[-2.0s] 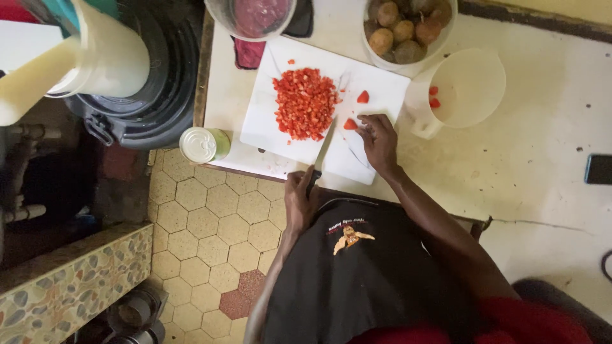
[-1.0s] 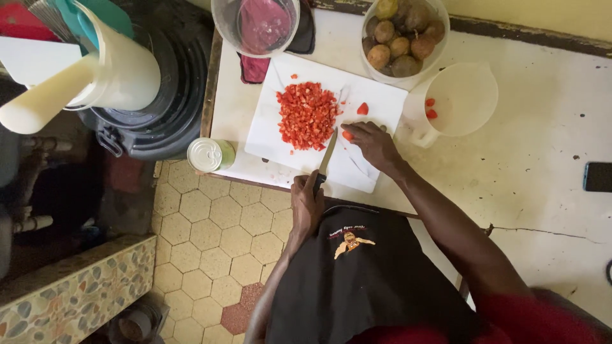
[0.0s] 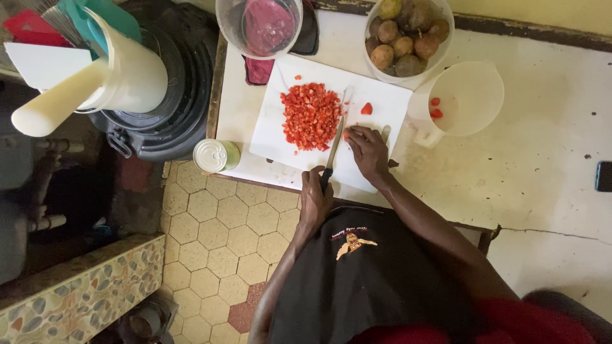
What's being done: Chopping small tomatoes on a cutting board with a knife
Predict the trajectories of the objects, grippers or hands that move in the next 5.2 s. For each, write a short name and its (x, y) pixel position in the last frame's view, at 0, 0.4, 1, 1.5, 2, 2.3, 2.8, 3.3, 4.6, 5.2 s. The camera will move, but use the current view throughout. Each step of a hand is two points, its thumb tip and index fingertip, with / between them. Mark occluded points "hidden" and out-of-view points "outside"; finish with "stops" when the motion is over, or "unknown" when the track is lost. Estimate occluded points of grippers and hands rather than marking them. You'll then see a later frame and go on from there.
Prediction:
black-handled kitchen knife: (332, 155) (332, 154) (337, 151) (338, 153) (337, 153) (339, 153) (340, 151) (338, 150) (341, 153) (319, 157)
left hand: (329, 186)/(324, 166) (329, 184)/(327, 161) (330, 185)/(333, 158) (328, 190)/(334, 159) (330, 188)/(333, 159) (331, 188)/(334, 159) (333, 185)/(337, 157) (330, 187)/(334, 158) (330, 188)/(337, 159) (318, 191)/(314, 167)

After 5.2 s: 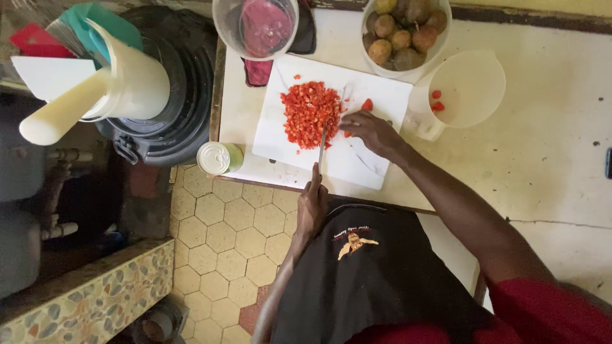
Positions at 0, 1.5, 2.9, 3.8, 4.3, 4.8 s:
black-handled kitchen knife: (320, 156) (335, 151) (331, 154) (335, 158) (341, 147) (341, 149)
left hand: (321, 190)/(316, 165) (328, 187)/(331, 157) (324, 191)/(326, 163) (328, 194)/(332, 166) (333, 183)/(337, 155) (333, 184)/(338, 155)
right hand: (351, 133)/(337, 129) (344, 133)/(343, 130) (347, 133)/(349, 126) stops

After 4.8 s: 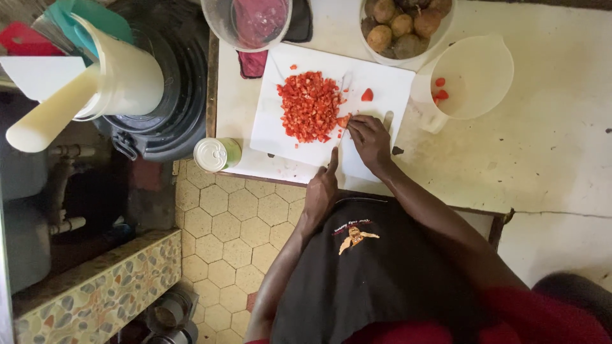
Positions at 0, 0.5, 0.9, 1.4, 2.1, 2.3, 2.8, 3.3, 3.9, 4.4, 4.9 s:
black-handled kitchen knife: (339, 141) (335, 150) (331, 138) (305, 133) (334, 139) (334, 141) (341, 142) (342, 141) (337, 144) (339, 142) (341, 138)
small red tomato piece: (367, 95) (365, 95) (365, 103) (356, 114) (359, 125) (357, 124) (354, 123) stops
left hand: (332, 177)/(337, 148) (323, 181)/(331, 159) (321, 172)/(327, 146) (309, 162)/(300, 140) (331, 174)/(330, 149) (331, 174)/(329, 149) (336, 174)/(336, 148) (336, 173)/(337, 148) (332, 169)/(329, 154) (331, 169)/(330, 152) (334, 162)/(334, 145)
right hand: (346, 125)/(347, 122) (378, 105)/(371, 96) (370, 105)/(362, 96) (355, 120)/(356, 106) (357, 127)/(350, 122) (352, 130)/(360, 118) (352, 125)/(353, 117) (352, 122)/(353, 112) (355, 125)/(354, 114) stops

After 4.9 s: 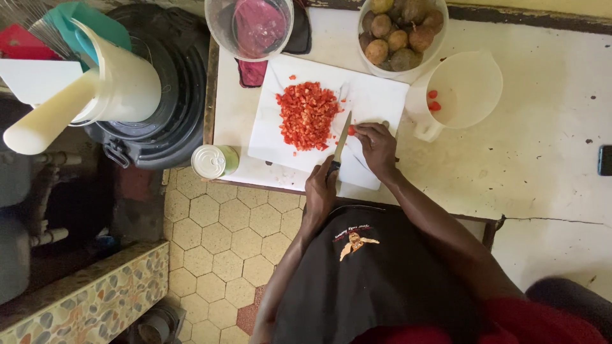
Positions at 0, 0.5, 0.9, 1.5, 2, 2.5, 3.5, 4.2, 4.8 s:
black-handled kitchen knife: (339, 147) (345, 139) (345, 147) (345, 160) (317, 169) (327, 163) (330, 163) (331, 163) (336, 159)
left hand: (333, 171)/(333, 154) (341, 164)/(339, 148) (341, 170)/(338, 153) (340, 183)/(338, 165) (314, 199)/(309, 182) (323, 192)/(319, 175) (329, 190)/(324, 174) (330, 190)/(324, 174) (332, 186)/(329, 170)
right hand: (354, 132)/(352, 128) (355, 131)/(353, 131) (358, 131)/(356, 132) (353, 131)/(355, 132) (356, 130)/(343, 118) (347, 140)/(347, 127) (343, 139)/(346, 127) (345, 138)/(341, 131) (349, 141)/(351, 127)

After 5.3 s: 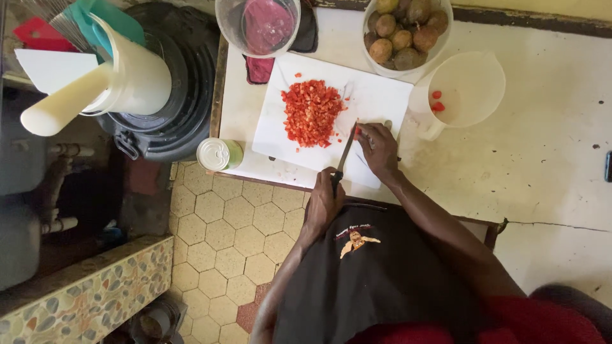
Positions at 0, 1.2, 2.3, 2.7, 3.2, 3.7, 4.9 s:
left hand: (339, 185)/(337, 170) (335, 187)/(339, 161) (333, 179)/(339, 155) (330, 180)/(334, 157) stops
right hand: (355, 134)/(356, 125) (354, 134)/(355, 126) (355, 132)/(357, 124) (369, 130)/(368, 120) (357, 132)/(358, 122) (364, 126)/(361, 123) (351, 135)/(350, 126)

